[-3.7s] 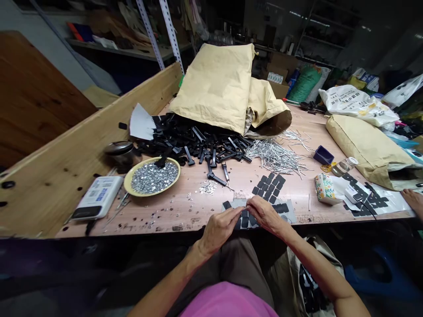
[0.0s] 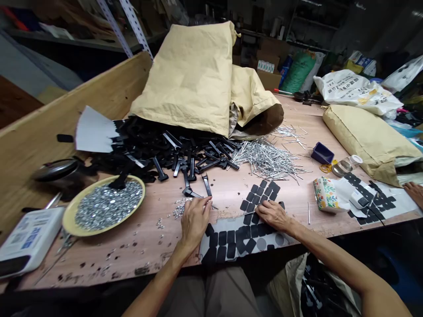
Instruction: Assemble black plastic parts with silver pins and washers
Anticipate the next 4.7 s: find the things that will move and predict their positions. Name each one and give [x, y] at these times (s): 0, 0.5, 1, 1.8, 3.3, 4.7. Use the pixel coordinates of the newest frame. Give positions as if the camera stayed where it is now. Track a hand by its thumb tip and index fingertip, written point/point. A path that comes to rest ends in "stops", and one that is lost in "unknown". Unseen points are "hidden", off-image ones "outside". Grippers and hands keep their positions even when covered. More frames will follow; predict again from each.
black plastic part with silver pin: [263, 211] [275, 200] [271, 207] hidden hidden hidden
black plastic part with silver pin: [207, 185] [209, 182] [204, 199] [209, 301] hidden hidden
left hand: [210, 201]/[212, 198] [210, 188]/[204, 189] [207, 185]/[213, 195] [232, 263]/[234, 254] [162, 243]/[185, 229] [200, 261]/[211, 259]
right hand: [263, 198]/[260, 201] [265, 199]/[266, 203] [263, 206]/[264, 208] [303, 251]/[297, 245] [178, 222]/[180, 227] [205, 258]/[207, 255]

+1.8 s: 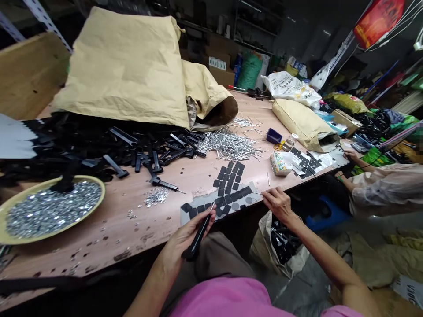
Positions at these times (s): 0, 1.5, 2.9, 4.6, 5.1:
left hand: [212, 212]/[212, 206] [147, 206]/[164, 202] [185, 210]/[194, 211] [181, 194]/[183, 198] unknown
right hand: [263, 195]/[259, 194] [156, 195]/[159, 202] [189, 205]/[190, 209] [207, 191]/[206, 194] [217, 177]/[213, 177]

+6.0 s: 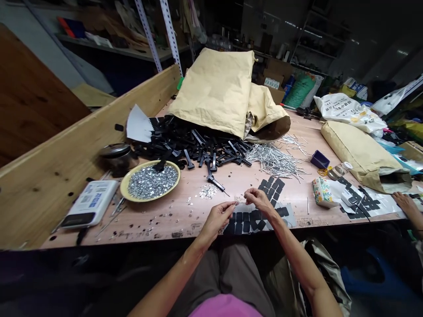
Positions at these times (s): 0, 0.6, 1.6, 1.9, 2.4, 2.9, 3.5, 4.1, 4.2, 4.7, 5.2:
black plastic part with silver pin: hidden hidden hidden hidden [234, 216] [246, 207] [284, 199] [283, 200] [284, 197] [283, 202] hidden
left hand: [238, 206]/[239, 203] [244, 210]/[245, 208] [245, 217]/[248, 220] [246, 213]/[247, 215] [247, 209]/[247, 210] [250, 203]/[248, 201] [226, 213]/[227, 207] [226, 213]/[227, 205] [225, 213]/[227, 205] [223, 204]/[230, 198] [228, 195]/[226, 198]
right hand: [244, 193]/[243, 197] [245, 205]/[244, 207] [243, 207]/[247, 217] [249, 204]/[242, 204] [250, 203]/[248, 213] [253, 204]/[250, 207] [272, 193]/[271, 198] [271, 194]/[271, 199] [268, 197]/[270, 202] [270, 197]/[270, 202] [323, 255]/[324, 255]

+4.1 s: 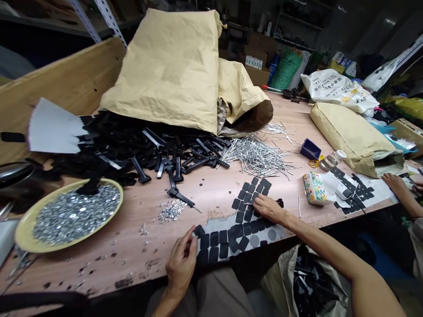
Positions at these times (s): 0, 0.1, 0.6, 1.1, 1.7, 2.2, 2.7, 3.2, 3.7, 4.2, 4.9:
black plastic part with silver pin: [182, 197] [182, 197] [182, 197] [182, 197] [138, 268] hidden hidden hidden hidden hidden hidden
left hand: [194, 238]/[195, 227] [193, 238]/[195, 227] [188, 227]/[199, 216] [195, 213]/[196, 214] [152, 249]/[160, 244] [132, 241]/[147, 233] [147, 240]/[167, 230] [161, 256]/[180, 239] [177, 271]/[189, 260] [186, 265]/[192, 267] [189, 267]/[196, 267]
right hand: [255, 198]/[257, 203] [253, 202]/[255, 207] [254, 203]/[255, 209] [319, 262]/[320, 261] [205, 210]/[202, 210] [184, 194]/[181, 199] [160, 224]/[165, 227] [167, 243]/[174, 240] [174, 272]/[180, 257] [185, 272]/[190, 263] [195, 263]/[194, 261]

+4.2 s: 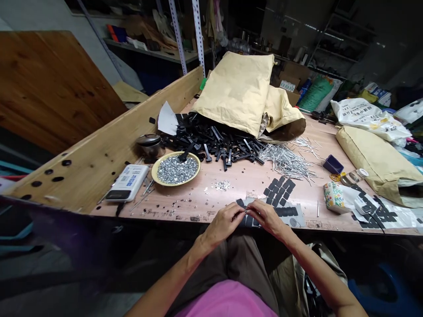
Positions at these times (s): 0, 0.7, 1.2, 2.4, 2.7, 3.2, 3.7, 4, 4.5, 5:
black plastic part with silver pin: hidden hidden hidden hidden hidden [250, 219] [270, 207] [279, 202] [289, 196] hidden
left hand: [244, 212]/[246, 216] [247, 212]/[247, 217] [250, 215]/[252, 218] [252, 216]/[256, 217] [252, 213]/[255, 216] [257, 200]/[254, 199] [249, 200]/[242, 193] [248, 191]/[240, 183] [251, 189]/[244, 181] [248, 194]/[240, 184]
right hand: [247, 212]/[244, 213] [250, 211]/[247, 213] [253, 214]/[250, 214] [254, 212]/[255, 219] [255, 204]/[260, 219] [251, 208]/[246, 211] [290, 187]/[287, 190] [282, 195]/[280, 200] [280, 194]/[281, 199] [299, 211]/[296, 214]

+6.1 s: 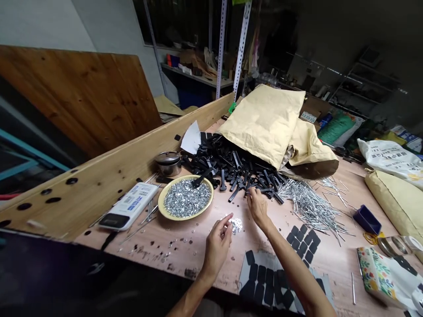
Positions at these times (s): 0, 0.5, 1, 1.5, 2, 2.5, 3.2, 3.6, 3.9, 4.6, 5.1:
bunch of black plastic parts: hidden [238, 217] [222, 212] [244, 204] [233, 197] [242, 207] [254, 219] [268, 231] [266, 229] [275, 242] [267, 223]
left hand: [232, 224]/[233, 214] [232, 213]/[238, 204] [232, 203]/[233, 207] [236, 204]/[248, 194] [239, 198]/[238, 196] [255, 205]/[251, 203] [270, 225]/[264, 221] [280, 242]/[273, 233] [277, 240]/[270, 230] [280, 249]/[276, 239] [279, 233]/[272, 227]
right hand: [247, 194]/[246, 192] [241, 203]/[238, 207] [239, 208]/[234, 207] [263, 191]/[258, 191] [244, 190]/[244, 188] [246, 217]/[244, 209] [266, 227]/[261, 218] [302, 218]/[295, 218] [299, 208]/[298, 206] [299, 220]/[294, 220] [292, 207]/[288, 207]

